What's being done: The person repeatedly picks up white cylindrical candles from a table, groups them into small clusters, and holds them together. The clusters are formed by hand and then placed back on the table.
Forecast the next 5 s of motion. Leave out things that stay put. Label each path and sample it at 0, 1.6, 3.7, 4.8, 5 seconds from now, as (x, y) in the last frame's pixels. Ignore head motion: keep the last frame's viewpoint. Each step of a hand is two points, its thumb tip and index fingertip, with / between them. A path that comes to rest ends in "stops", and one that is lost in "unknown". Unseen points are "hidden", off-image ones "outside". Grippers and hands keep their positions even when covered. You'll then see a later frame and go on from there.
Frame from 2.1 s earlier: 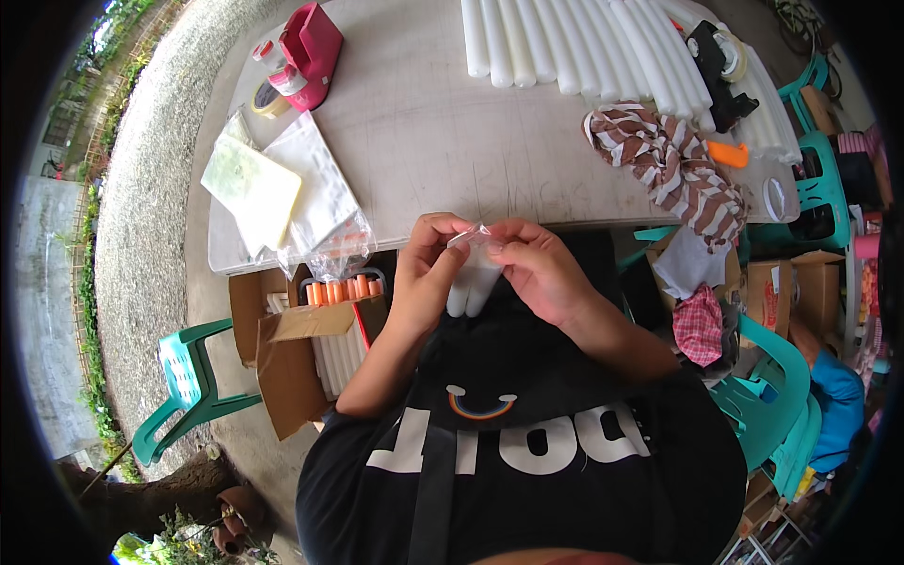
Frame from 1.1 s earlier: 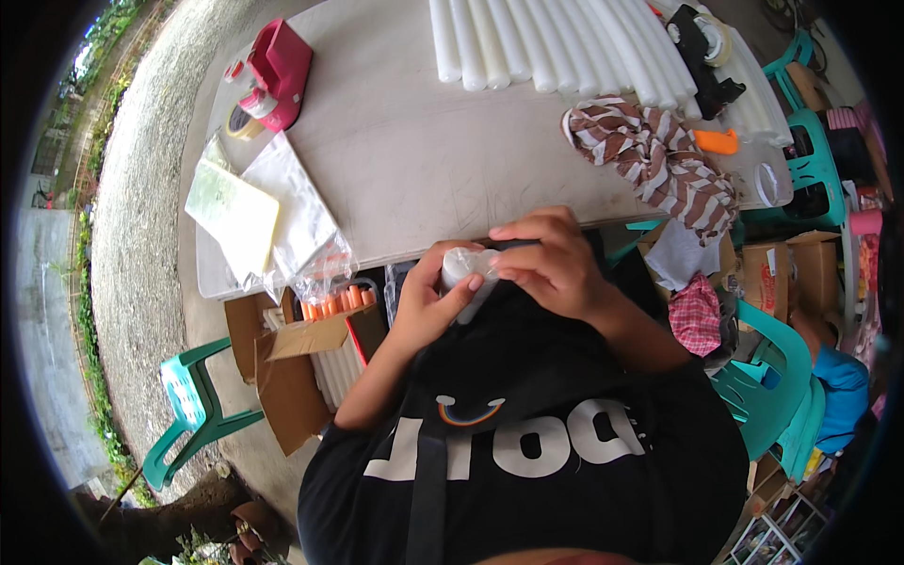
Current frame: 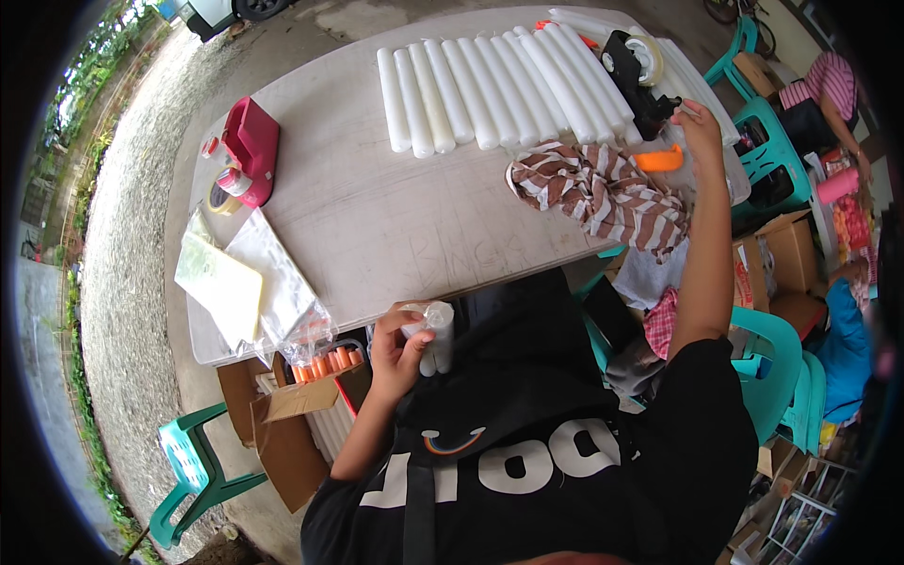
plastic-wrapped pack of white candles: (435, 336) (456, 310) (438, 34) (460, 26) (460, 26)
left hand: (431, 335)/(413, 317) (454, 339)/(453, 314) (436, 308)/(422, 276) (419, 305)/(417, 280) (409, 296)/(410, 274)
right hand: (674, 107)/(683, 99) (469, 310)/(492, 300) (502, 35)/(470, 16) (517, 208)/(482, 184) (507, 225)/(494, 192)

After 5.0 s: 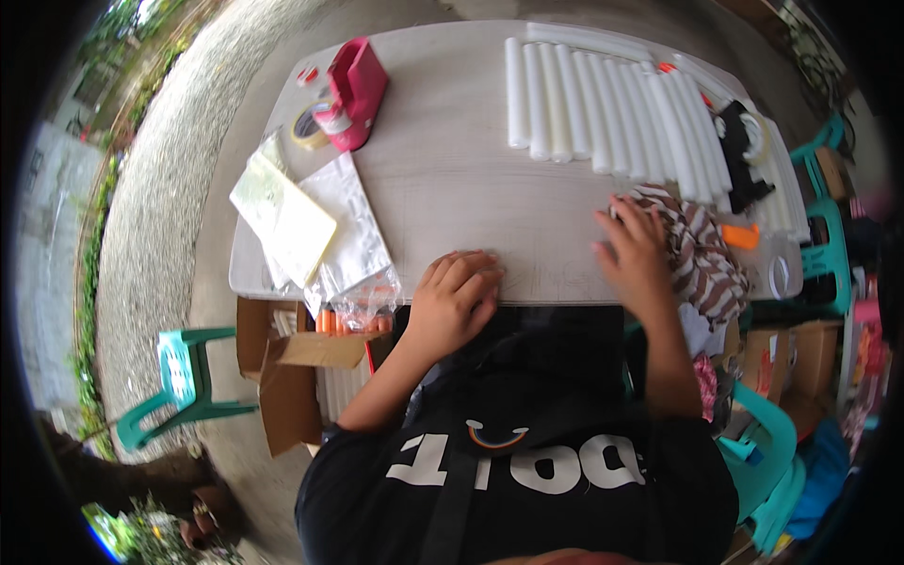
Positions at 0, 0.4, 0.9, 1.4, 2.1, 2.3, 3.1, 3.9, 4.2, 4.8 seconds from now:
bunch of white candles: (558, 102) (558, 102) (502, 139) (513, 149) (533, 170) (533, 170) (523, 117) (552, 136) (531, 157) (537, 197)
left hand: (487, 291)/(497, 272) (495, 267)/(500, 245) (483, 109)/(443, 94) (500, 131)/(478, 141) (529, 207)/(513, 168) (521, 214)/(504, 176) (544, 206)/(508, 143) (525, 230)/(509, 130) (556, 234)/(498, 139) (551, 268)/(479, 174)
right hand: (597, 253)/(596, 219) (547, 106)/(571, 79) (498, 138)/(538, 101) (519, 145)/(554, 125) (553, 185)/(547, 139) (544, 173)/(546, 147) (532, 208)/(586, 121) (540, 216)/(575, 132) (534, 225)/(571, 137) (574, 268)/(570, 153)

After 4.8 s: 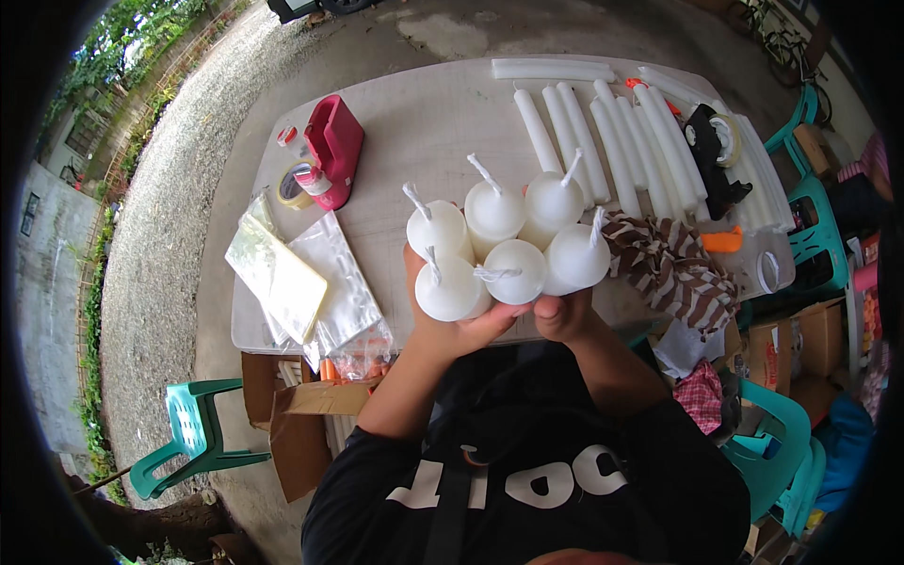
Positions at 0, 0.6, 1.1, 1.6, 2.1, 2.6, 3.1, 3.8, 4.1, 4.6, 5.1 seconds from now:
bunch of white candles: (504, 243) (499, 225) (500, 223) (504, 222) (504, 223) (514, 229) (508, 226) (513, 241) (508, 239) (505, 229) (506, 228)
left hand: (526, 309)/(449, 225) (524, 298)/(444, 222) (527, 296)/(446, 224) (532, 299)/(439, 222) (533, 300)/(434, 221) (533, 314)/(454, 221) (502, 319)/(451, 222) (500, 319)/(455, 229) (504, 321)/(456, 228) (528, 310)/(461, 222) (530, 311)/(472, 218)
right hand: (538, 312)/(532, 195) (539, 297)/(528, 196) (536, 300)/(531, 200) (538, 301)/(526, 210) (537, 302)/(526, 213) (535, 310)/(528, 231) (514, 304)/(515, 232) (514, 314)/(518, 232) (513, 310)/(511, 238) (523, 304)/(514, 232) (528, 291)/(516, 230)

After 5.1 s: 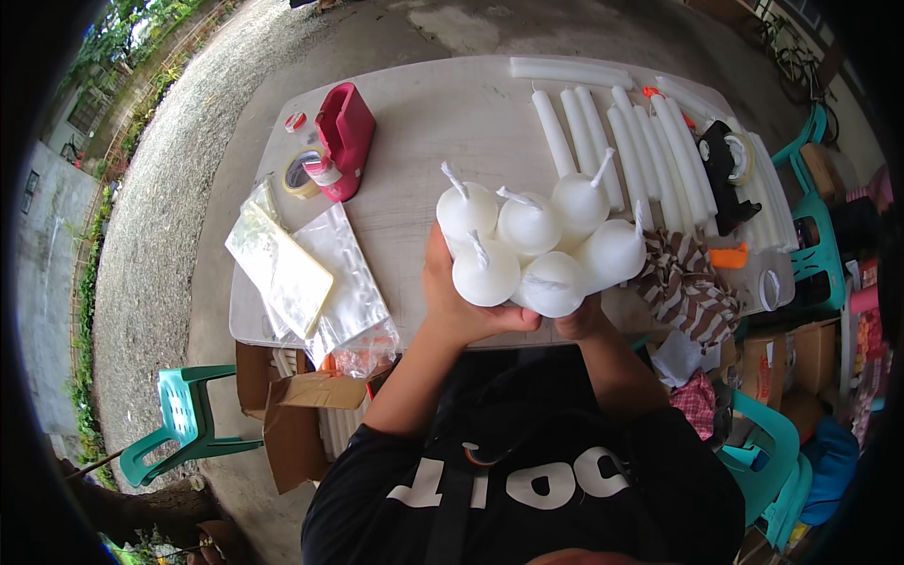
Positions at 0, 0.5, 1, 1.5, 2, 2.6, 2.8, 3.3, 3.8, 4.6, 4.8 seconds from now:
bunch of white candles: (538, 243) (530, 240) (508, 243) (507, 232) (491, 177) (403, 170) stops
pair of white candles: hidden (473, 129) (427, 167) (387, 168) stops
bunch of white candles: (578, 134) (578, 134) (578, 134) (578, 134) (578, 134) (578, 134) (578, 134) (578, 134) (578, 134) (558, 151) (544, 160)
left hand: (542, 319)/(488, 221) (552, 297)/(463, 197) (556, 297)/(472, 196) (550, 292)/(466, 192) (483, 129)/(465, 123) (417, 271)/(386, 212) (398, 255)/(368, 199) (421, 245)/(396, 204) (398, 206)/(361, 179) (448, 222)/(414, 166) (458, 226)/(424, 171)
right hand: (547, 303)/(534, 237) (482, 153)/(506, 143) (469, 198)/(449, 149) (435, 180)/(428, 159) (499, 183)/(501, 149) (477, 192)/(484, 173) (457, 185)/(462, 169) (458, 186)/(460, 180) (457, 216)/(441, 179) (548, 166)/(565, 127) (530, 173)/(538, 150)

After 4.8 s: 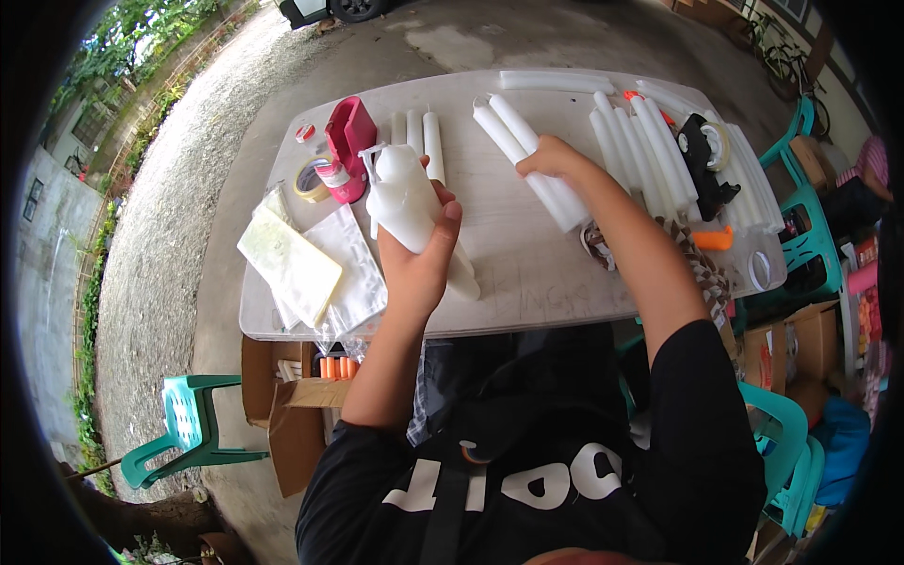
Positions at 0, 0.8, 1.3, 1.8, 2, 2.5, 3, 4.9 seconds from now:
bunch of white candles: (533, 162) (487, 228) (493, 240) (497, 254) (498, 255) (497, 260) (502, 263) (474, 162)
left hand: (452, 205)/(423, 162) (498, 284)/(446, 208) (498, 309)/(446, 214) (509, 327)/(451, 233) (506, 328)/(455, 236) (504, 329)/(469, 241) (507, 332)/(459, 235) (518, 173)/(500, 134)
right hand: (520, 174)/(528, 154) (508, 300)/(505, 211) (502, 331)/(507, 229) (502, 334)/(505, 231) (504, 331)/(504, 232) (506, 340)/(503, 240) (502, 326)/(497, 245) (612, 129)/(607, 128)

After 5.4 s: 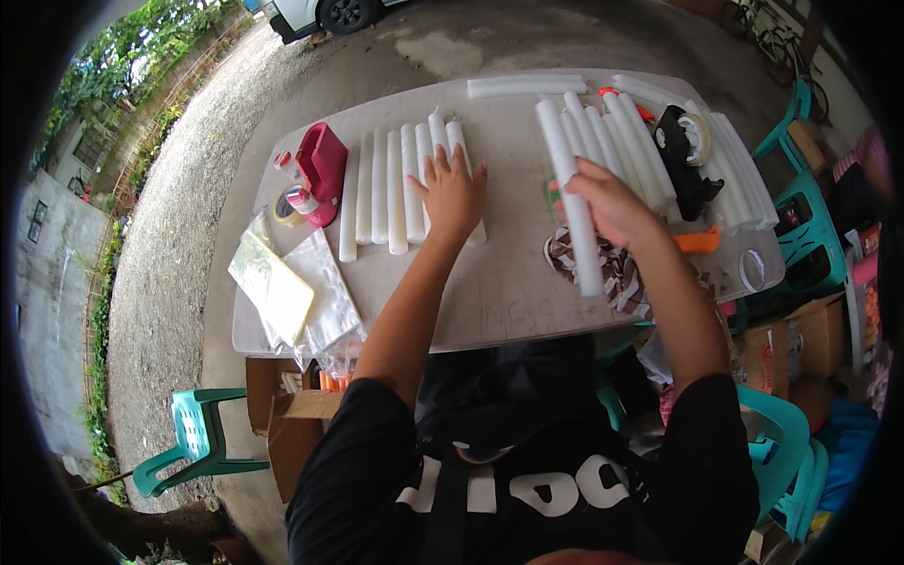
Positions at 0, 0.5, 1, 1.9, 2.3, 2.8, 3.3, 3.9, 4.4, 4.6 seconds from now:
bunch of white candles: (439, 177) (415, 172) stops
white candle: (571, 195) (350, 245) (343, 253) (378, 241) (385, 259) (396, 282) (418, 277) (423, 282) (432, 268) hidden
bunch of white candles: (590, 138) (594, 157) (578, 154) (465, 193) (442, 238) (428, 256) (442, 248) (450, 253) (467, 236) (529, 235)
left hand: (479, 174)/(453, 145) (361, 226)/(347, 209) (368, 242)/(348, 226) (405, 253)/(390, 226) (426, 277)/(379, 219) (419, 309)/(397, 230) (444, 311)/(401, 239) (447, 317)/(401, 244) (469, 306)/(436, 252) (492, 280)/(459, 234)
right hand: (563, 185)/(550, 173) (570, 155)/(601, 123) (562, 147)/(582, 126) (441, 281)/(445, 184) (435, 294)/(448, 197) (424, 336)/(455, 216) (442, 320)/(459, 217) (449, 329)/(451, 228) (444, 317)/(460, 248) (489, 286)/(520, 237)

